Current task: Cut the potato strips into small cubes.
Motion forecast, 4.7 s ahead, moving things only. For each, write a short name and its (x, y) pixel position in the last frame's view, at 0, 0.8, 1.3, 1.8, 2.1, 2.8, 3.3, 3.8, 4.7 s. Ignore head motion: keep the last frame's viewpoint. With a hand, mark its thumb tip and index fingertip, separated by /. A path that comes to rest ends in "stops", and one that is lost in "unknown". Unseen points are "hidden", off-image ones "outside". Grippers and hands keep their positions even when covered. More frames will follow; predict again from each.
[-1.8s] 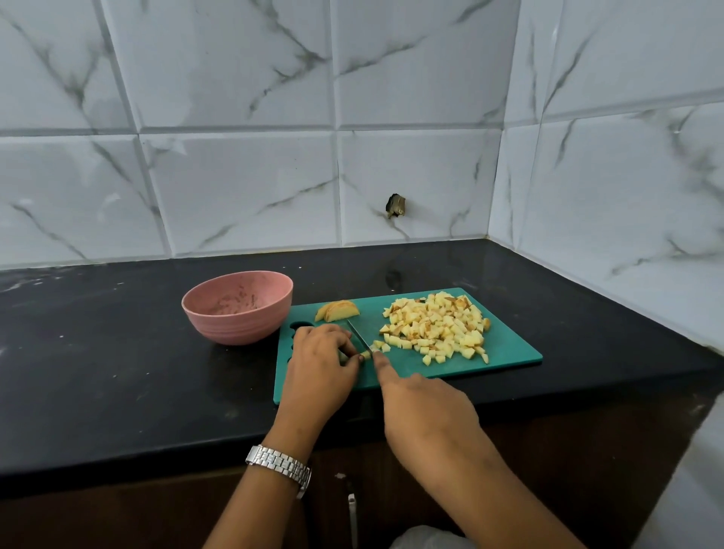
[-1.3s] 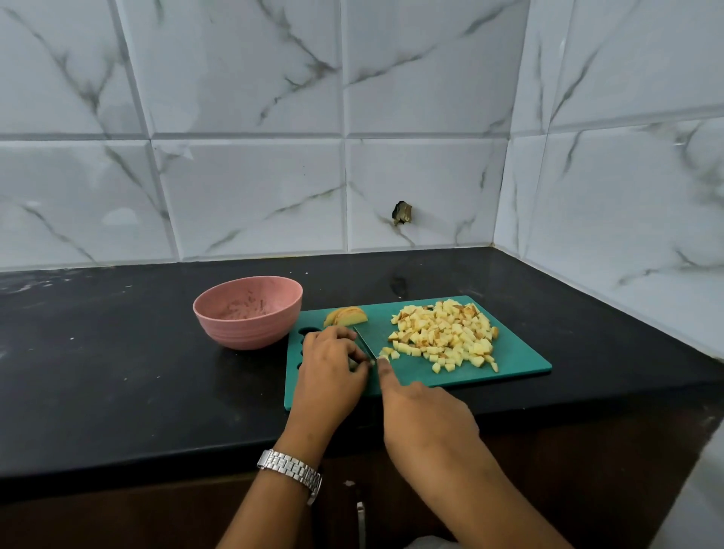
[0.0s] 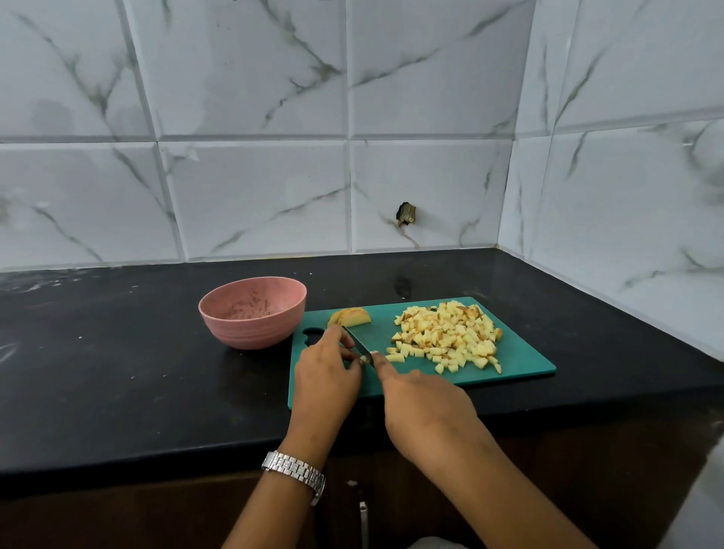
kitchen knife with black handle: (365, 353) (390, 361) (386, 343) (377, 371) (377, 363) (398, 365) (405, 350) (403, 354) (407, 357)
left hand: (356, 352)/(352, 340) (373, 350)/(366, 338) (363, 347)/(359, 335) (355, 349)/(356, 345) (356, 350)/(355, 349) (340, 310)/(344, 292) (336, 315)/(337, 306) (340, 312)/(351, 305) (329, 311)/(339, 310)
right hand: (398, 402)/(374, 337) (410, 377)/(393, 336) (425, 380)/(398, 322) (399, 412)/(381, 355) (403, 399)/(384, 344) (407, 378)/(394, 339) (417, 363)/(405, 327) (414, 370)/(404, 332) (420, 371)/(409, 332)

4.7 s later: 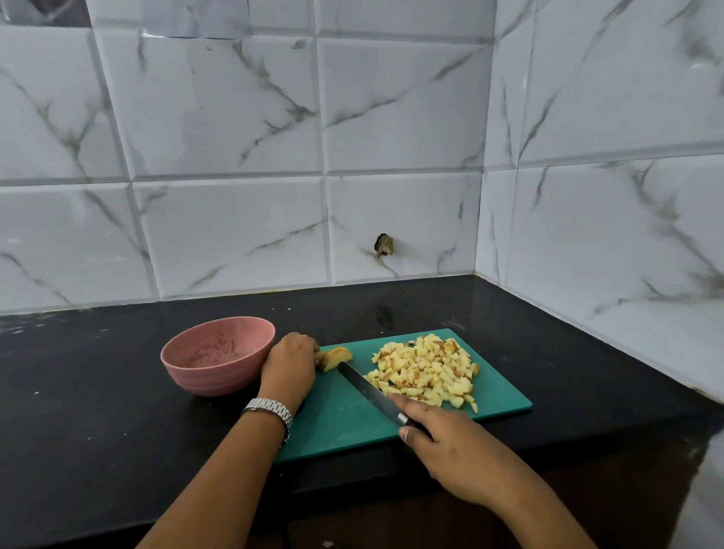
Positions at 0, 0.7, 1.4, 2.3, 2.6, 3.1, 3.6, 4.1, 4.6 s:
kitchen knife with black handle: (381, 402) (383, 404) (393, 398) (343, 412) (347, 418) (344, 420) (372, 427) (398, 416) (391, 420)
thin potato slice: (319, 358) (319, 361) (313, 364) (336, 414) (332, 414) (326, 416) (334, 413) (338, 401) (357, 408)
left hand: (305, 351)/(316, 350) (312, 354)/(312, 352) (316, 358)/(319, 356) (338, 406)/(324, 386) (334, 405)/(316, 385) (329, 404)/(323, 387) (337, 406)/(313, 380) (324, 394)/(342, 372) (352, 401)/(347, 394)
right hand: (395, 418)/(383, 374) (394, 418)/(380, 375) (404, 415)/(391, 371) (366, 430)/(342, 391) (382, 460)/(353, 404) (359, 436)/(337, 396) (390, 453)/(368, 400) (415, 442)/(400, 388) (407, 444)/(391, 389)

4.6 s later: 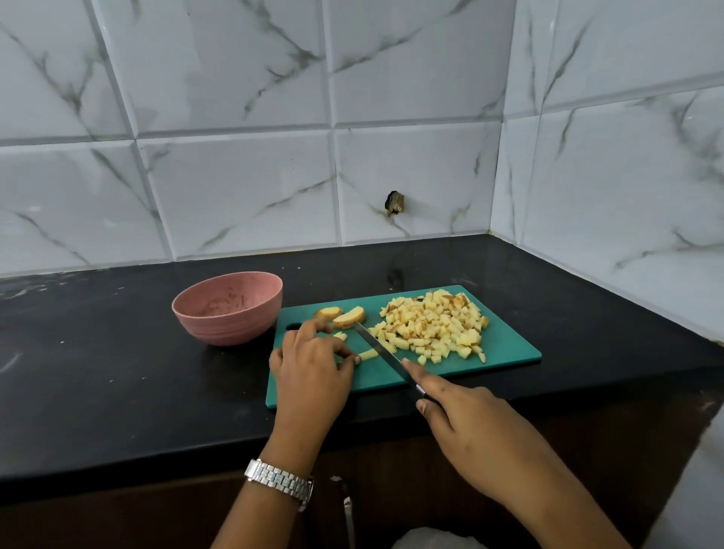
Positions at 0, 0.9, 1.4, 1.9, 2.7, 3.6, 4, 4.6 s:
kitchen knife with black handle: (396, 364) (382, 365) (369, 382) (384, 376) (381, 358) (366, 374) (357, 377) (378, 374)
thin potato slice: (363, 355) (354, 360) (342, 363) (347, 357) (343, 353) (352, 358) (351, 358) hidden
left hand: (358, 349)/(354, 344) (344, 351)/(342, 341) (339, 353)/(338, 344) (348, 346)/(347, 344) (342, 350)/(349, 340) (340, 359)/(334, 339) (338, 361)/(325, 340) (322, 340)/(325, 317)
right hand: (412, 388)/(397, 336) (405, 386)/(386, 338) (393, 409)/(372, 355) (403, 403)/(385, 343) (398, 380)/(386, 329) (394, 415)/(374, 357) (379, 416)/(359, 363) (393, 397)/(379, 345)

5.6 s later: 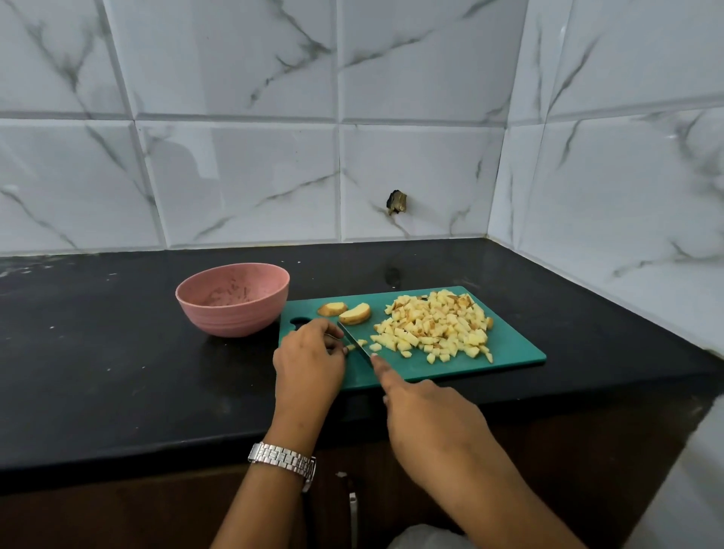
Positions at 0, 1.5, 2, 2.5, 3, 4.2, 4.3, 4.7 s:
kitchen knife with black handle: (364, 353) (408, 348) (403, 344) (400, 339) (385, 344) (350, 343) stops
thick potato slice with skin: (355, 314) (360, 311) (358, 308) (332, 302) (350, 343) stops
left hand: (343, 343)/(342, 330) (366, 308)/(350, 302) (348, 295)/(344, 299) (316, 292)/(316, 297) (324, 340)/(342, 339) (345, 339)/(339, 321) (347, 339)/(337, 321) (338, 338)/(340, 325)
right hand: (393, 402)/(372, 343) (425, 364)/(410, 326) (416, 360)/(405, 324) (412, 351)/(398, 315) (397, 357)/(384, 320) (383, 400)/(352, 332) (387, 396)/(359, 333) (376, 381)/(353, 327)

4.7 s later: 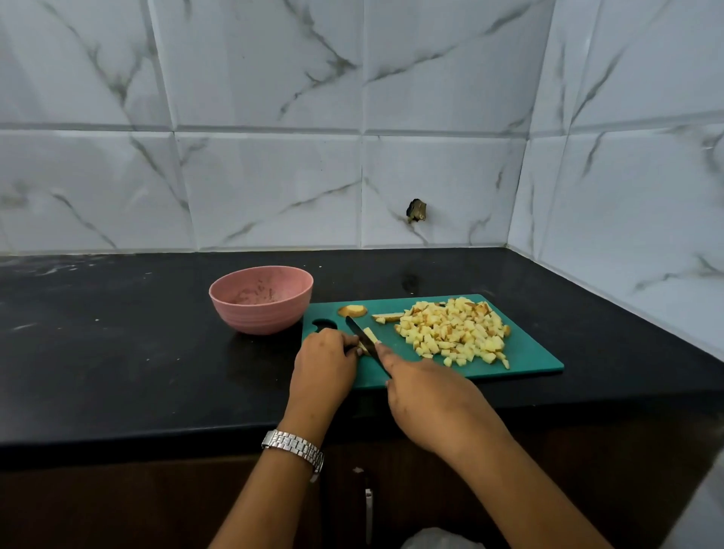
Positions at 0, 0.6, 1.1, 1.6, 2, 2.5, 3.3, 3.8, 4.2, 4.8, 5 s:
kitchen knife with black handle: (371, 349) (380, 358) (401, 363) (429, 357) (410, 355) (395, 357) (385, 366) (408, 356) (406, 372) (414, 352) (404, 355)
thick potato slice with skin: (365, 342) (367, 344) (365, 339) (382, 345) (382, 348) (377, 349) (369, 353) (375, 351) hidden hidden hidden
pale potato strip: hidden hidden hidden hidden (364, 325) (364, 325) (364, 325) (364, 325) (362, 327) (377, 346) (384, 350)
left hand: (357, 340)/(360, 328) (365, 346)/(358, 333) (357, 332)/(365, 320) (373, 340)/(370, 336) (371, 340)/(375, 335) (370, 343)/(373, 335) (360, 351)/(365, 336) (371, 345)/(368, 329) (349, 320)/(356, 304) (377, 337)/(375, 333) (389, 343)/(385, 337)
right hand: (394, 382)/(372, 329) (396, 385)/(382, 337) (410, 389)/(404, 337) (435, 377)/(428, 326) (433, 402)/(415, 344) (428, 414)/(403, 345) (411, 425)/(392, 351) (418, 382)/(409, 329) (417, 397)/(403, 346) (424, 373)/(415, 325) (427, 400)/(409, 342)

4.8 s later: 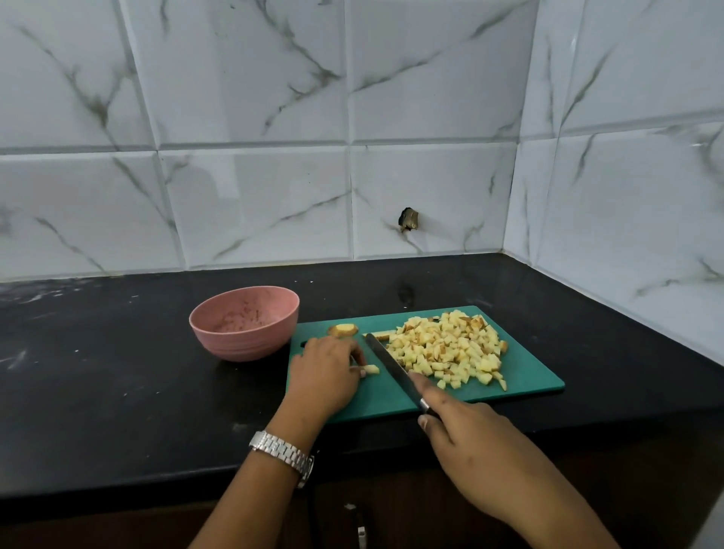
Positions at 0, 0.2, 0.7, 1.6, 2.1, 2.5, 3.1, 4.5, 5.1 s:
kitchen knife with black handle: (403, 379) (393, 382) (381, 383) (370, 389) (370, 392) (396, 389) (387, 383) (368, 379) (370, 377)
pale potato strip: (366, 370) (373, 375) (365, 381) (356, 385) (352, 383) (361, 373) hidden hidden hidden
potato strip with skin: hidden hidden (335, 354) (335, 354) (335, 354) (339, 350) (358, 375) stops
left hand: (367, 360)/(365, 355) (378, 366)/(375, 360) (357, 374)/(359, 361) (350, 381)/(345, 366) (354, 381)/(343, 368) (336, 353)/(338, 329) (354, 364)/(362, 352) (355, 360)/(354, 354) (347, 362)/(346, 352)
right hand: (414, 403)/(403, 349) (419, 430)/(399, 366) (413, 440)/(389, 370) (389, 425)/(370, 365) (393, 430)/(373, 370) (407, 421)/(393, 362) (401, 406)/(387, 357) (391, 415)/(373, 355) (383, 404)/(370, 355)

